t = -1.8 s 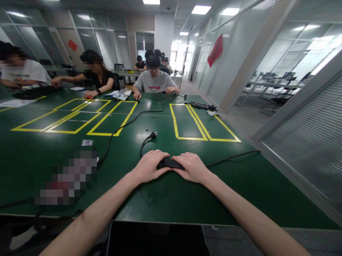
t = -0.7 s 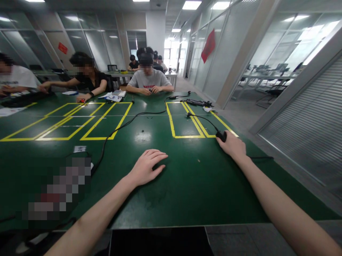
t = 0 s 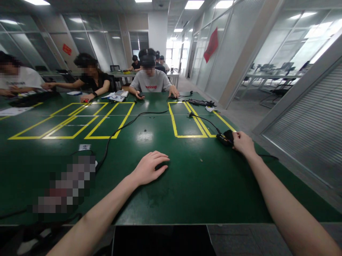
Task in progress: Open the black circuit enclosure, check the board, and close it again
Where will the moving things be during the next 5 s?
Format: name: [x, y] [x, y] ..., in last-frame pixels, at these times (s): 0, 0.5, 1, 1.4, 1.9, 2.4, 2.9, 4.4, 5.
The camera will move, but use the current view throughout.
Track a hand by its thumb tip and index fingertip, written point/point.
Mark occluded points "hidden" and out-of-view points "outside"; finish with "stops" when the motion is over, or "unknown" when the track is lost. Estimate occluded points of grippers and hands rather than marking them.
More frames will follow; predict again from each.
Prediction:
black enclosure lid: [229, 135] [230, 135] [230, 134] [230, 134] [233, 135] [211, 140] [155, 168] [167, 153] [169, 149]
black enclosure base: [225, 142] [227, 139] [227, 139] [227, 139] [229, 139] [209, 144] [174, 173] [172, 175] [174, 176]
circuit board with power cord: [224, 139] [227, 136] [227, 136] [226, 136] [230, 135] [210, 141] [170, 171] [171, 165] [172, 165]
left hand: [167, 166]/[170, 163] [167, 167]/[170, 164] [167, 167]/[170, 166] [167, 167]/[170, 166] [167, 167]/[169, 167] [167, 167]/[169, 166] [167, 175]/[167, 168] [157, 160]/[165, 159] [166, 167]/[166, 166]
right hand: [232, 131]/[230, 135] [220, 136]/[225, 136] [222, 137]/[226, 137] [221, 138]/[225, 137] [225, 134]/[230, 136] [204, 141]/[207, 140] [167, 179]/[165, 174] [168, 168]/[166, 165] [169, 170]/[165, 165]

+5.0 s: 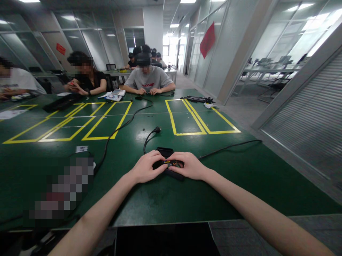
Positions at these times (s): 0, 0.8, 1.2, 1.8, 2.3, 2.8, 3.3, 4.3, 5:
black enclosure base: [174, 174] [170, 175] [171, 170] [170, 165] stops
circuit board with power cord: [172, 164] [171, 158] [171, 158] [169, 156] [167, 153] [168, 153] [166, 155] [169, 155] [169, 165]
left hand: [165, 166]/[166, 165] [162, 173]/[168, 157] [163, 163]/[164, 157] [159, 155]/[161, 156] [157, 153]/[159, 154] [157, 152]/[159, 153] [155, 153]/[157, 155] [157, 154]/[159, 154] [158, 164]/[159, 165]
right hand: [169, 169]/[165, 164] [168, 163]/[167, 152] [169, 167]/[166, 153] [173, 160]/[168, 152] [173, 158]/[168, 149] [175, 154]/[172, 146] [179, 154]/[180, 154] [183, 148]/[187, 156] [181, 158]/[186, 162]

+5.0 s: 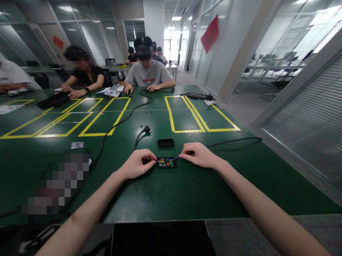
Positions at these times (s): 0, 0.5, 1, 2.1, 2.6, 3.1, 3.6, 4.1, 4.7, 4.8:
black enclosure base: [166, 166] [166, 167] [168, 167] [167, 161] [165, 156] stops
circuit board with power cord: [166, 162] [167, 164] [168, 164] [167, 158] [165, 153] stops
left hand: [155, 161]/[156, 162] [156, 163]/[156, 165] [157, 163]/[160, 164] [157, 158]/[159, 161] [155, 155]/[159, 154] [161, 159]/[160, 143] [160, 159]/[159, 140] [159, 160]/[160, 142] [157, 158]/[157, 150] [157, 158]/[156, 151]
right hand: [178, 156]/[183, 160] [178, 161]/[175, 162] [178, 164]/[177, 164] [175, 162]/[176, 159] [174, 157]/[172, 154] [173, 147]/[169, 142] [174, 145]/[170, 142] [175, 145]/[171, 142] [174, 148]/[170, 146] [174, 150]/[170, 148]

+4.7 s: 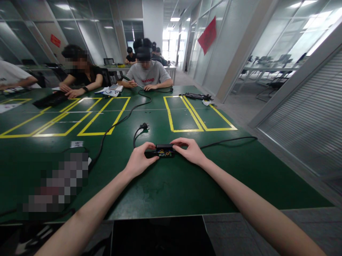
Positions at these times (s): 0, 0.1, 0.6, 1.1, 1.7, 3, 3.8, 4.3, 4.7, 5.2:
black enclosure lid: [164, 146] [164, 148] [163, 150] [166, 151] [167, 154] [168, 157] [169, 158] [168, 157] [171, 155] [228, 115]
black enclosure base: [165, 156] [165, 156] [164, 155] [166, 155] [167, 158] [168, 161] [169, 162] [168, 160] [171, 158] [227, 118]
left hand: [157, 157]/[156, 148] [156, 157]/[155, 150] [156, 157]/[155, 154] [157, 158]/[158, 150] [163, 160]/[163, 154] [163, 156]/[164, 155] [164, 163]/[168, 153] [165, 161]/[165, 154] [166, 160]/[170, 148] [163, 159]/[168, 151]
right hand: [173, 147]/[169, 145] [173, 148]/[169, 147] [172, 154]/[170, 153] [172, 159]/[166, 150] [167, 160]/[166, 155] [170, 163]/[162, 152] [168, 152]/[168, 153] [168, 163]/[167, 157] [168, 160]/[175, 156] [224, 118]/[230, 120]

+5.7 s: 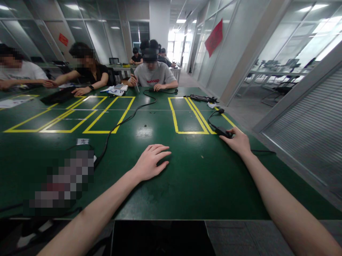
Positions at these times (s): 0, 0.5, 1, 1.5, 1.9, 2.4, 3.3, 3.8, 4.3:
black enclosure lid: [223, 133] [225, 132] [228, 131] [228, 131] [228, 130] [228, 130] [230, 131] [231, 132] [222, 132]
black enclosure base: [222, 135] [225, 134] [225, 137] [225, 135] [225, 135] [225, 135] [226, 136] [226, 136] [216, 137]
circuit board with power cord: hidden hidden [224, 134] [225, 133] [225, 132] [225, 132] [233, 133] [237, 134] [224, 134]
right hand: [220, 136]/[225, 134] [223, 134]/[226, 132] [233, 130]/[231, 133] unknown

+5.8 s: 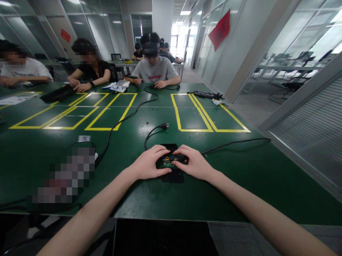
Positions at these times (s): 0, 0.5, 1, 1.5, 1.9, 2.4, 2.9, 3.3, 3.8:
black enclosure base: [173, 176] [170, 164] [168, 165] [168, 165] [171, 160] stops
circuit board with power cord: [168, 161] [170, 154] [168, 153] [168, 162] [170, 157] stops
left hand: [170, 169]/[172, 153] [165, 156]/[168, 153] [157, 152]/[159, 152] [156, 160]/[157, 161] [158, 157]/[161, 157] [160, 156]/[160, 158] [160, 154]/[162, 156] [160, 154]/[162, 156] [159, 149]/[162, 145]
right hand: [174, 162]/[173, 157] [172, 158]/[170, 150] [180, 152]/[180, 154] [180, 161]/[180, 163] [181, 157]/[179, 157] [179, 161]/[180, 159] [177, 161]/[180, 160] [177, 161]/[179, 160] [176, 149]/[176, 145]

